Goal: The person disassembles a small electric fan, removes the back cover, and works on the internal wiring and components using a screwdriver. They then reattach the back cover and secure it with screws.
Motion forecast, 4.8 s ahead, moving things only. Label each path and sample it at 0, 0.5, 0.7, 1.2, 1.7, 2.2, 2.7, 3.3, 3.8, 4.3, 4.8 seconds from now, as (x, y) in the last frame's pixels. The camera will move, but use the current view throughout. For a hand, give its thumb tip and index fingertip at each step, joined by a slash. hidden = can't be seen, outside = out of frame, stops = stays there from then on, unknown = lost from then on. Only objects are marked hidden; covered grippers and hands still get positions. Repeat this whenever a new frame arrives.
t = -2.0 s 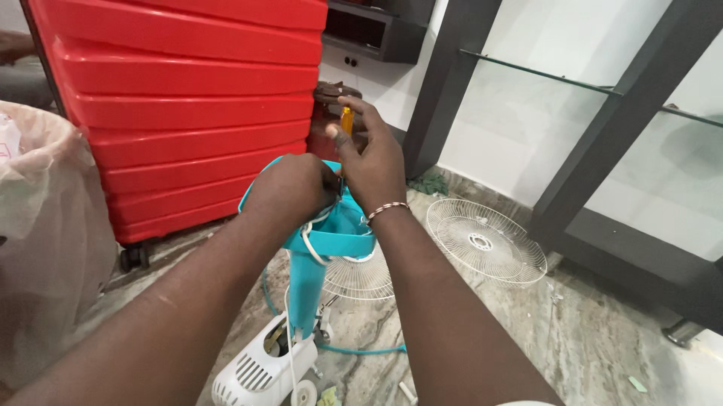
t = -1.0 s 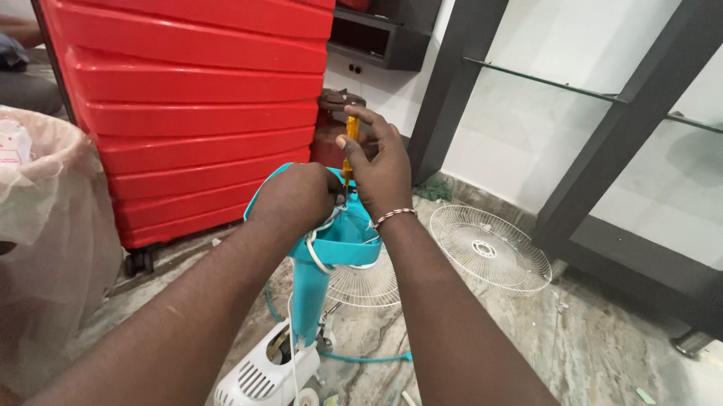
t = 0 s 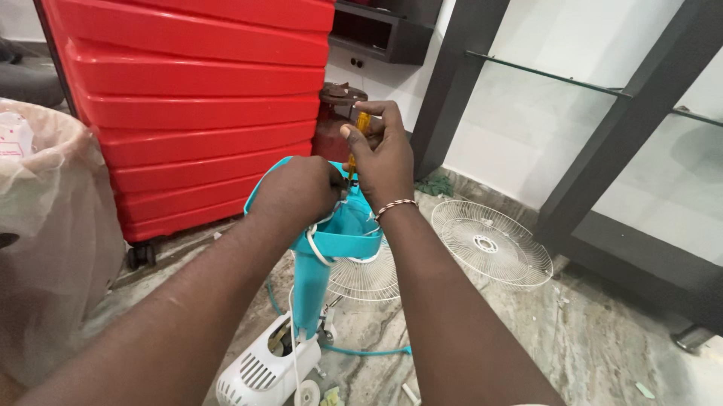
yellow-handled screwdriver: (356, 149) (349, 149) (351, 147) (351, 149) (359, 134) (365, 153) (355, 153) (358, 154) (351, 153) stops
right hand: (344, 128)/(358, 109) (343, 129)/(350, 102) (341, 128)/(349, 101) (339, 130)/(352, 109) (355, 133)/(352, 112) (356, 145)/(366, 113) (345, 142)/(361, 112) (352, 133)/(367, 113) (337, 141)/(344, 110) (351, 141)/(355, 106) (339, 144)/(344, 111)

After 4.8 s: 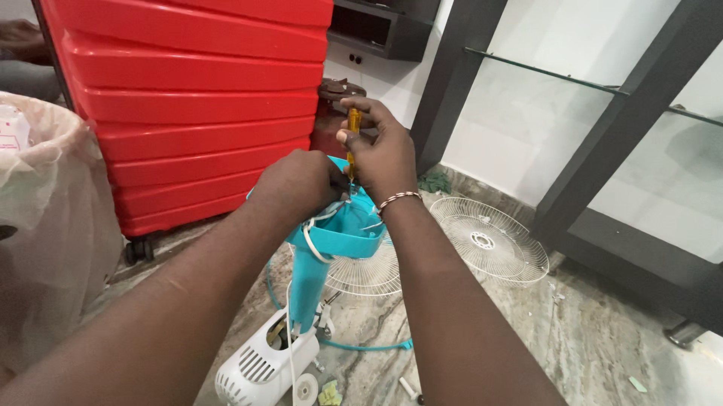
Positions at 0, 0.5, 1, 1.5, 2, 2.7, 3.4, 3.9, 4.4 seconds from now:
teal and white fan body: (312, 267) (311, 267) (311, 265) (310, 268) (311, 267) (310, 266) (313, 260) (324, 259) (319, 264)
yellow-handled screwdriver: (352, 147) (355, 146) (357, 148) (347, 126) (355, 144) (361, 150) (373, 154) (394, 195) (415, 238)
left hand: (336, 196)/(341, 191) (337, 197)/(340, 190) (339, 197)/(345, 192) (338, 196)/(340, 194) (342, 197)/(341, 195) (337, 195)/(345, 190) (338, 196)/(343, 189) (346, 196)/(359, 193) (311, 199)/(264, 173)
right hand: (340, 136)/(345, 103) (337, 136)/(348, 107) (340, 137)/(354, 108) (341, 131)/(339, 110) (345, 128)/(346, 107) (353, 127)/(360, 108) (378, 134)/(386, 111) (407, 204)/(396, 230) (391, 244)/(387, 236)

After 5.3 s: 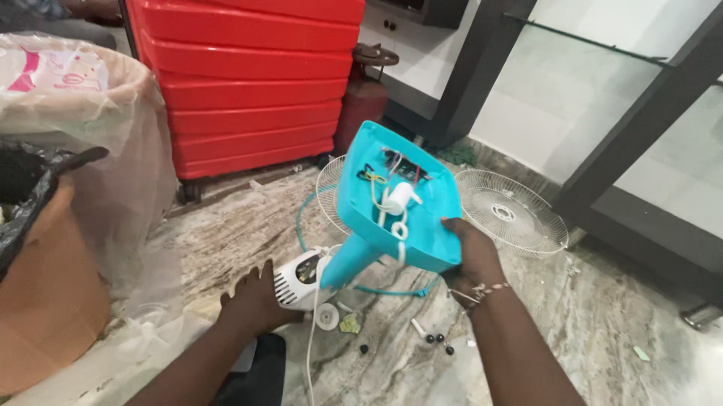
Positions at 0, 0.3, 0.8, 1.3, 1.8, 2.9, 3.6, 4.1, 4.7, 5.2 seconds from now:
teal and white fan body: (375, 226) (381, 230) (371, 231) (349, 249) (311, 256) (303, 261) (306, 259) (308, 251) (308, 249) (309, 243)
yellow-handled screwdriver: hidden hidden (437, 314) hidden hidden (351, 317) (383, 344) (298, 356) (299, 352) (380, 308)
black fan base cover: (260, 372) (260, 372) (260, 372) (260, 372) (260, 372) (260, 372) (260, 372) (260, 372) (245, 373) (309, 359)
left hand: (301, 322)/(267, 261) (308, 328)/(281, 280) (306, 301)/(273, 263) (254, 292)/(241, 246) (236, 218)/(260, 247) (262, 250)/(258, 248) (263, 246)/(255, 244) (264, 239)/(257, 244) (267, 240)/(261, 241) (267, 236)/(262, 238)
right hand: (445, 218)/(439, 217) (450, 231)/(443, 230) (437, 247)/(428, 240) (402, 279)/(397, 265) (342, 292)/(342, 282) (326, 319)/(327, 311) (379, 349)/(381, 348) (284, 370)/(296, 343) (272, 371)/(293, 337) (368, 308)/(370, 324)

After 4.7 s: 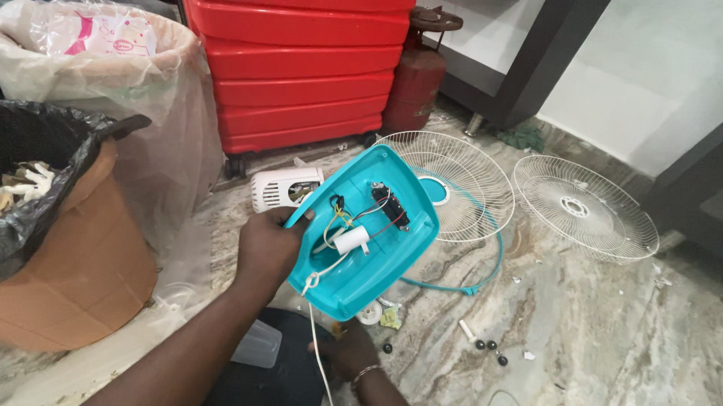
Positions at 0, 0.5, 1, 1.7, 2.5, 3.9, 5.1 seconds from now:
teal and white fan body: (351, 227) (353, 220) (349, 222) (352, 227) (352, 203) (350, 203) (340, 206)
yellow-handled screwdriver: (338, 332) (425, 296) (530, 308) (587, 344) (463, 250) (472, 246) (466, 244)
black fan base cover: (277, 363) (347, 354) (453, 308) (531, 269) (374, 256) (386, 245) (380, 246)
left hand: (309, 215)/(303, 215) (309, 210)/(304, 212) (305, 211)/(300, 214) (313, 216)/(307, 220) (340, 220)/(338, 236) (337, 232)/(339, 229) (344, 245)/(334, 228)
right hand: (310, 347)/(332, 315) (413, 294)/(414, 311) (517, 297)/(518, 302) (591, 322)/(575, 324) (453, 236)/(450, 232) (460, 230)/(459, 228) (453, 228)/(452, 231)

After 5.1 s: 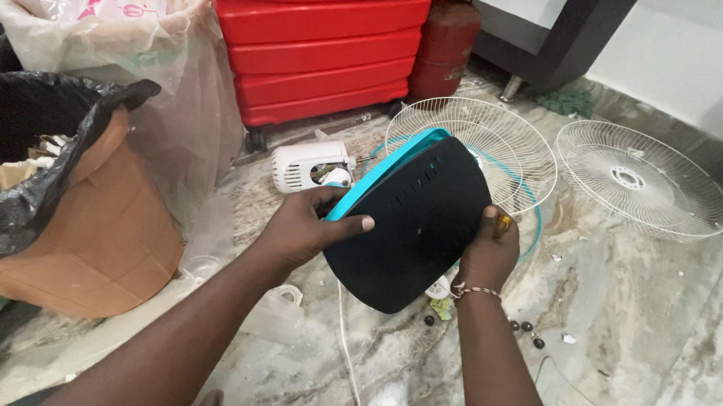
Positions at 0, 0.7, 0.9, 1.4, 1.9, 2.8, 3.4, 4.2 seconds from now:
teal and white fan body: (364, 183) (359, 182) (359, 179) (352, 180) (347, 178) (373, 211) (382, 194) (359, 210)
yellow-handled screwdriver: (503, 226) (491, 235) (488, 230) (484, 232) (476, 248) (567, 232) (342, 266) hidden
black fan base cover: (409, 226) (400, 230) (397, 226) (391, 230) (386, 230) (447, 261) (425, 228) (436, 232)
left hand: (368, 225)/(357, 206) (358, 227)/(353, 204) (351, 228)/(345, 208) (358, 218)/(339, 197) (356, 212)/(344, 206) (355, 182)/(358, 203) (357, 184)/(369, 203) (374, 273)/(383, 189)
right hand: (489, 208)/(487, 210) (479, 209)/(478, 211) (477, 200)/(476, 196) (475, 211)/(468, 201) (450, 224)/(462, 216) (539, 204)/(534, 194) (344, 260)/(325, 251) (369, 240)/(367, 223)

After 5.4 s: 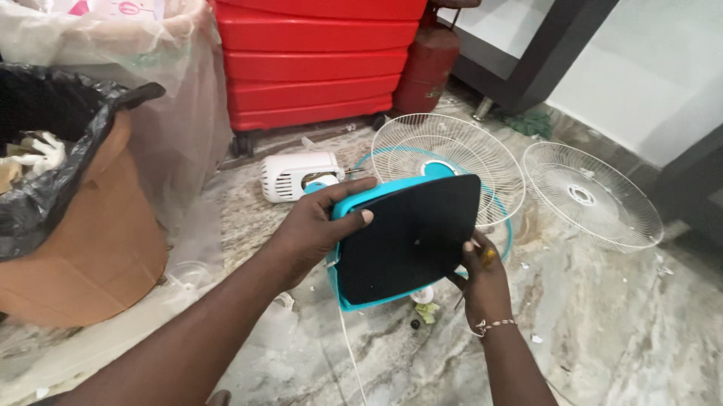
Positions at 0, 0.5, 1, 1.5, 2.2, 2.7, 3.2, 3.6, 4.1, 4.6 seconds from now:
yellow-handled screwdriver: (486, 258) (474, 285) (482, 283) (480, 284) (465, 284) (447, 291) (440, 292) (455, 304) (472, 311) (504, 353)
black fan base cover: (409, 240) (418, 259) (419, 246) (410, 251) (398, 253) (401, 250) (396, 251) (400, 249) stops
left hand: (370, 218)/(374, 188) (353, 182)/(373, 182) (360, 189)/(370, 177) (384, 231)/(381, 192) (377, 219)/(378, 189) (384, 213)/(378, 184) (389, 224)/(366, 188) (388, 221)/(370, 189) (387, 223)/(369, 191) (392, 226)/(373, 193)
right hand: (467, 245)/(468, 230) (466, 261)/(458, 244) (473, 263)/(460, 240) (467, 262)/(461, 248) (449, 263)/(445, 261) (448, 261)/(429, 271) (451, 266)/(425, 270) (440, 302)/(448, 303) (463, 312)/(467, 312) (444, 324)/(444, 321)

